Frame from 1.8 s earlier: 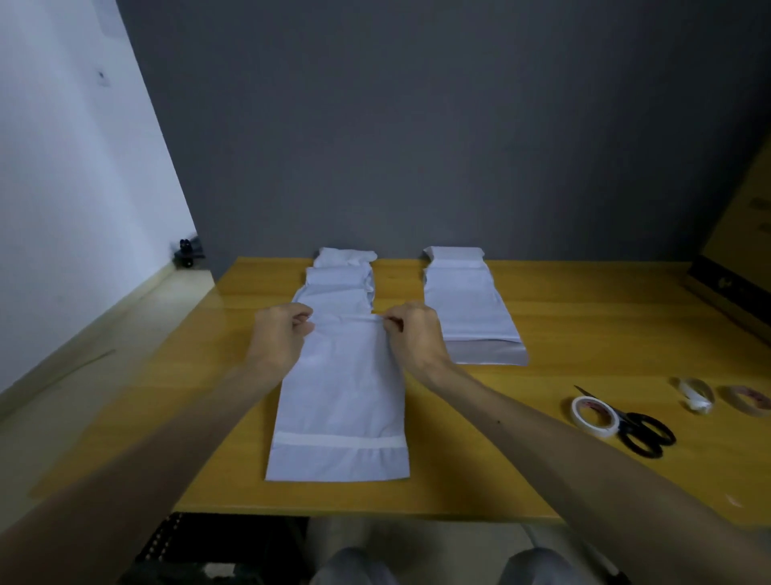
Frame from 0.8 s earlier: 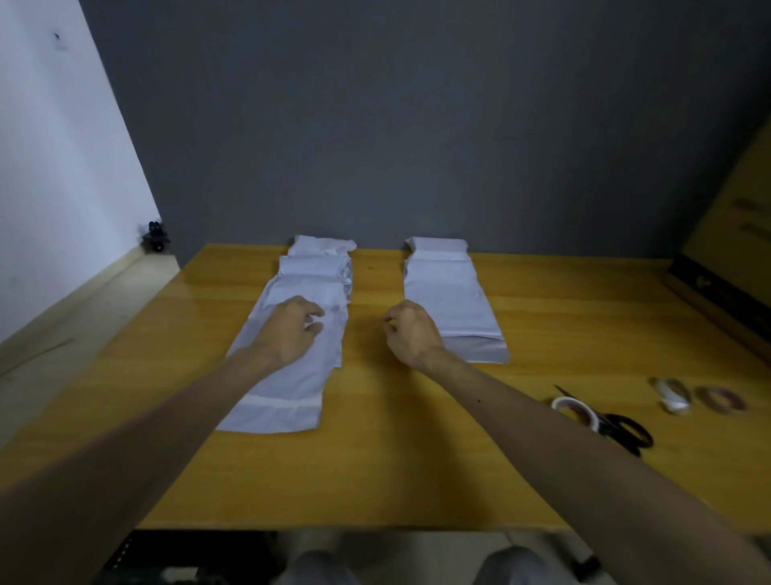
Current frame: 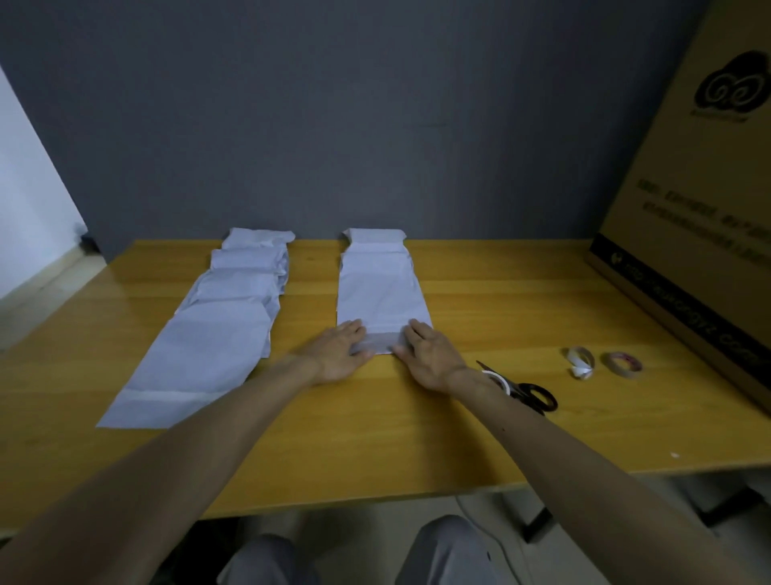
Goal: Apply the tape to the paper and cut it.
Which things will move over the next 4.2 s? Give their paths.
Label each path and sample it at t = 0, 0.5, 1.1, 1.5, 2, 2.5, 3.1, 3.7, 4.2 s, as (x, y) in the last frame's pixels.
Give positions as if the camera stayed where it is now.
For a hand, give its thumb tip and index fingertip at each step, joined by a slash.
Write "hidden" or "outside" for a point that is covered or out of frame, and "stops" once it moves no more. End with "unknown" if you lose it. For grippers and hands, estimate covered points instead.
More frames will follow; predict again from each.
long white creased paper: (379, 289) (379, 330) (375, 341) (373, 355) (371, 362) (372, 365) (372, 368) (366, 372) (366, 372)
left hand: (373, 349)/(366, 324) (362, 400)/(363, 371) (363, 433)/(364, 396) (343, 433)/(359, 420) (340, 417)/(343, 397) (343, 428)/(349, 400) (363, 433)/(376, 420) (366, 432)/(362, 388) (324, 435)/(327, 392)
right hand: (395, 344)/(406, 324) (395, 411)/(404, 369) (422, 434)/(415, 429) (416, 432)/(406, 417) (420, 417)/(412, 397) (423, 432)/(412, 398) (375, 427)/(376, 386) (377, 427)/(376, 385) (370, 434)/(377, 383)

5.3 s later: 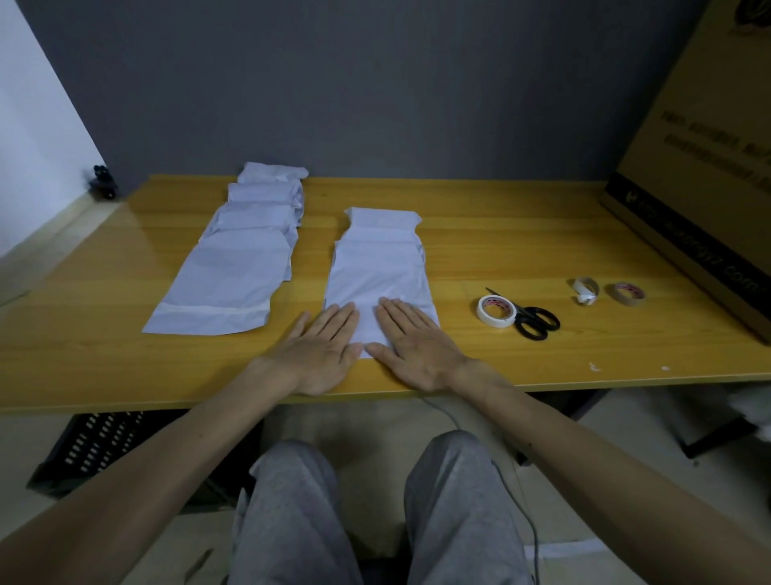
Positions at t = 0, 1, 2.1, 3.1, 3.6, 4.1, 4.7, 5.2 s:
white tape roll: (496, 310) (496, 310) (496, 310) (496, 310) (496, 310) (496, 310) (502, 309) (468, 312)
left hand: (361, 342)/(358, 307) (370, 346)/(371, 310) (373, 347)/(372, 310) (353, 346)/(350, 310) (367, 340)/(368, 302) (368, 346)/(365, 310) (375, 345)/(368, 308) (384, 319)/(384, 293)
right hand: (369, 343)/(378, 303) (412, 348)/(416, 305) (454, 349)/(439, 310) (385, 345)/(378, 309) (385, 344)/(378, 308) (433, 344)/(426, 307) (503, 323)/(497, 299) (472, 310)/(469, 297)

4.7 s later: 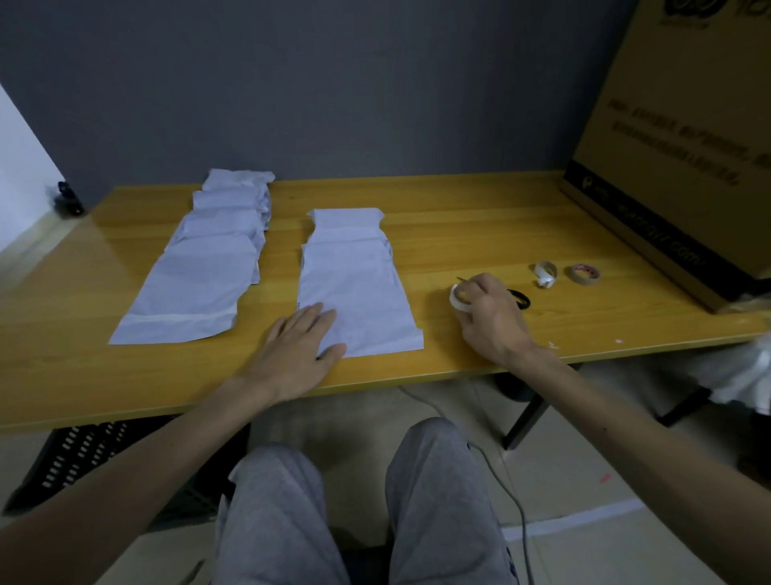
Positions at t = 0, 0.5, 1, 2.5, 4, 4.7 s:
white tape roll: (464, 297) (430, 301) (373, 308) (349, 320) (350, 324) (352, 327)
left hand: (342, 340)/(335, 305) (347, 313)/(347, 289) (368, 311)/(365, 298) (336, 321)/(342, 308) stops
right hand: (466, 310)/(459, 287) (434, 299)/(431, 287) (388, 301)/(380, 289) (361, 319)/(350, 318) (360, 318)/(351, 321) (349, 309)/(357, 324)

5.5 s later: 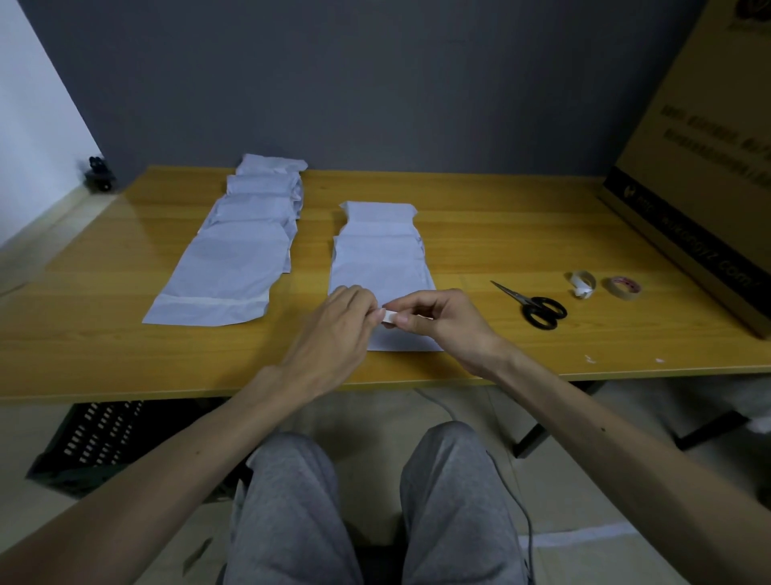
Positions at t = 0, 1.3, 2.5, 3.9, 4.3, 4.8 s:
white tape roll: (390, 318) (402, 299) (375, 282) (363, 307) (360, 311) (357, 313)
left hand: (379, 306)/(372, 320) (370, 292)/(374, 326) (347, 288)/(348, 303) (334, 314)/(324, 331) (331, 315)/(324, 335) (329, 321)/(312, 334)
right hand: (396, 318)/(385, 311) (407, 293)/(414, 283) (381, 282)/(382, 264) (374, 298)/(359, 296) (368, 303)/(352, 298) (358, 305)/(345, 300)

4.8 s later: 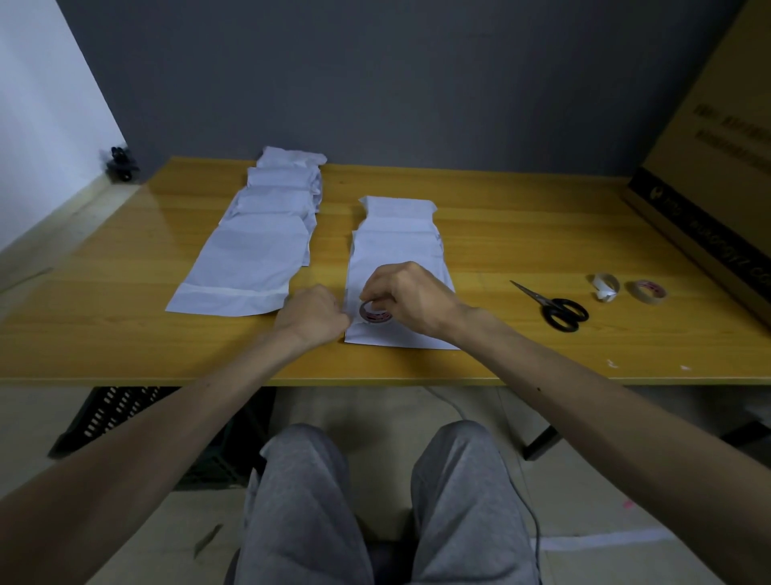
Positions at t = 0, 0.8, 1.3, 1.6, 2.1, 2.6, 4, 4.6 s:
white tape roll: (376, 309) (372, 308) (372, 308) (372, 307) (381, 306) (405, 308) stops
left hand: (348, 316)/(331, 328) (359, 331)/(362, 313) (355, 344)/(360, 313) (361, 344)/(364, 311) (360, 342)/(365, 308) (359, 327)/(364, 312) (357, 339)/(357, 326) (355, 336)/(376, 315)
right hand: (378, 301)/(365, 295) (377, 304)/(367, 291) (381, 304)/(374, 289) (379, 305)/(373, 292) (396, 301)/(372, 289) (420, 300)/(393, 292) (436, 304)/(395, 290) (427, 304)/(390, 289)

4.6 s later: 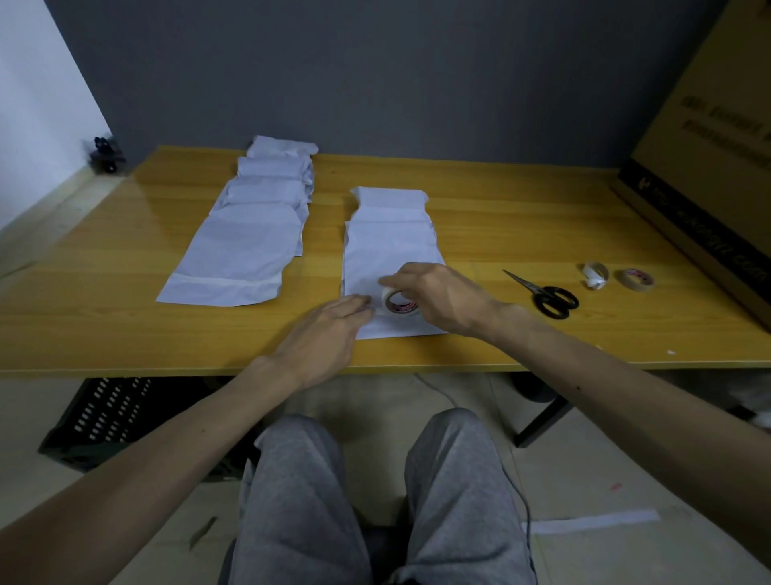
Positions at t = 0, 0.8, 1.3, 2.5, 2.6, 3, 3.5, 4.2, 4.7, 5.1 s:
white tape roll: (401, 300) (401, 299) (398, 300) (437, 301) (441, 301) (447, 302) (442, 303) (434, 301) stops
left hand: (349, 325)/(370, 304) (388, 331)/(384, 297) (399, 340)/(387, 297) (397, 341)/(387, 300) (396, 341)/(387, 300) (397, 341)/(387, 300) (398, 343)/(387, 300) (397, 337)/(387, 300) (408, 330)/(397, 300) (420, 330)/(406, 294)
right hand: (421, 292)/(384, 278) (410, 296)/(404, 283) (410, 296)/(396, 276) (457, 298)/(429, 281) (460, 297)/(432, 283) (468, 298)/(436, 290) (466, 291)/(418, 280) (460, 292)/(423, 294) (443, 293)/(428, 294) (446, 294)/(430, 275)

